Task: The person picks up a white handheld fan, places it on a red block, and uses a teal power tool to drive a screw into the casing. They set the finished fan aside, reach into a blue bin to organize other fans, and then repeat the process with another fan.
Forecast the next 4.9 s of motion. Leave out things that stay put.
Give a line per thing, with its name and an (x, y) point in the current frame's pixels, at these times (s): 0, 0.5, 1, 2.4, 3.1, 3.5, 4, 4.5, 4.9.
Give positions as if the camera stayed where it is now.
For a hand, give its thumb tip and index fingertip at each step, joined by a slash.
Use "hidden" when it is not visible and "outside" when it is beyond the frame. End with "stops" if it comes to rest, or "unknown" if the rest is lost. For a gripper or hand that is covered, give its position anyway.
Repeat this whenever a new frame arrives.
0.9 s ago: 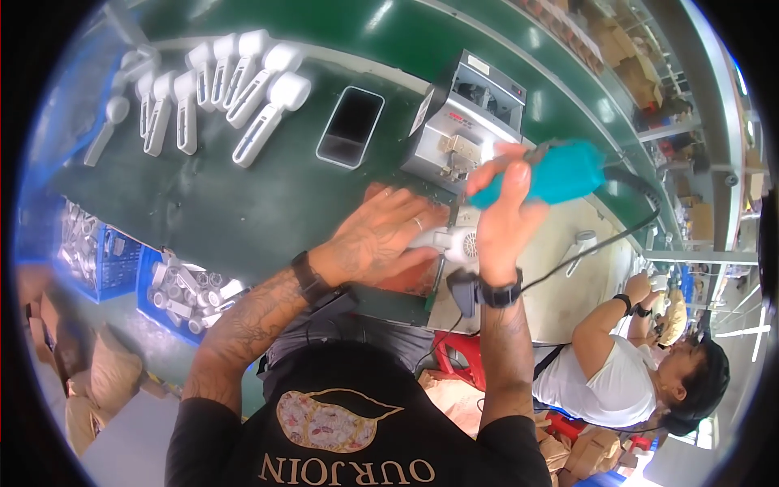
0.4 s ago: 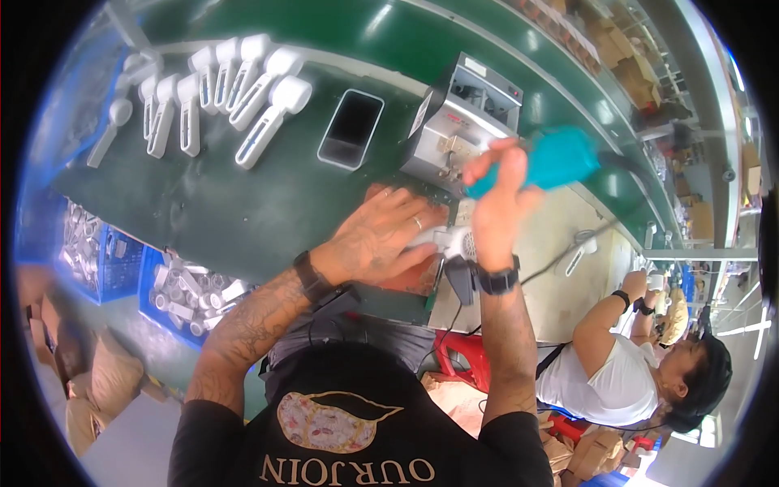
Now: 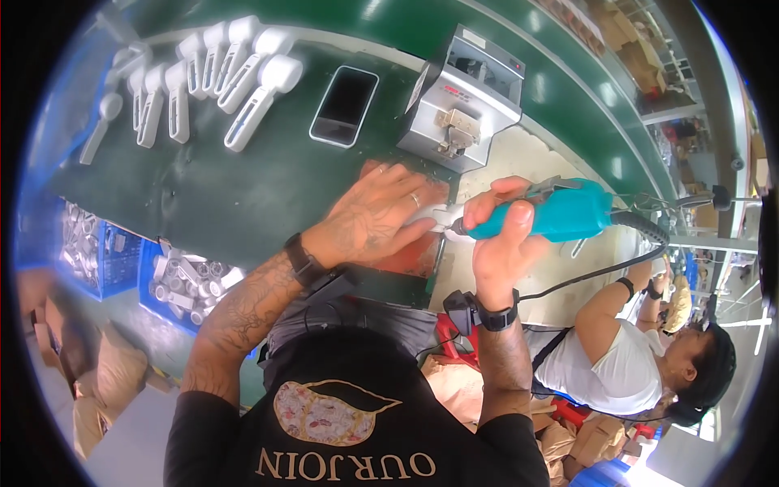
teal electric screwdriver: (548, 214) (511, 214) (588, 297) (567, 295) (572, 332) (580, 281) (552, 111) (558, 170) (544, 180)
white handheld fan: (436, 219) (428, 218) (427, 245) (279, 103) stops
white handheld fan: (577, 247) (577, 247) (577, 247) (577, 247) (576, 231) (452, 231) (436, 216) stops
left hand: (426, 223)/(441, 190) (420, 230)/(444, 198) (407, 264)/(423, 246) (425, 144)/(422, 113) (569, 233)/(566, 219) (436, 229)/(441, 213) (430, 234)/(443, 197) (430, 228)/(441, 194) (427, 231)/(436, 200)
right hand: (523, 208)/(497, 184) (475, 207)/(458, 210) (582, 306)/(549, 260) (548, 305)/(532, 272) (553, 343)/(546, 306) (569, 293)/(538, 252) (525, 96)/(503, 93) (527, 154)/(501, 143) (517, 169)/(492, 159)

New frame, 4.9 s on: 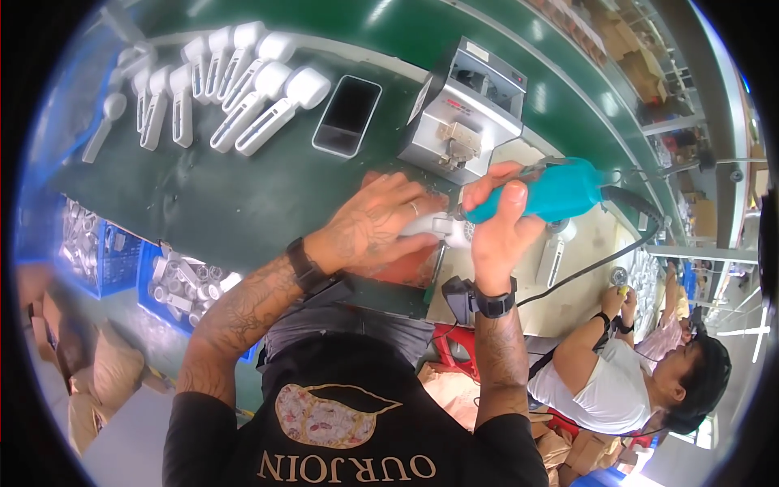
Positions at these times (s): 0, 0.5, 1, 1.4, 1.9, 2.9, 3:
teal electric screwdriver: (544, 192) (537, 186) (543, 125) (560, 201) (538, 224) (560, 302) (557, 302)
white handheld fan: (436, 226) (438, 226) (430, 225) (441, 227) (436, 227) (133, 139) (122, 144)
left hand: (427, 240)/(437, 209) (429, 240)/(435, 207) (429, 239)/(440, 206) (427, 231)/(439, 202) (426, 233)/(440, 204) (164, 160)/(151, 151) (143, 157)/(130, 152)
right hand: (517, 181)/(493, 170) (507, 177)/(483, 178) (515, 108)/(495, 106) (535, 184)/(505, 170) (511, 217)/(488, 202) (564, 314)/(536, 270) (558, 309)/(531, 267)

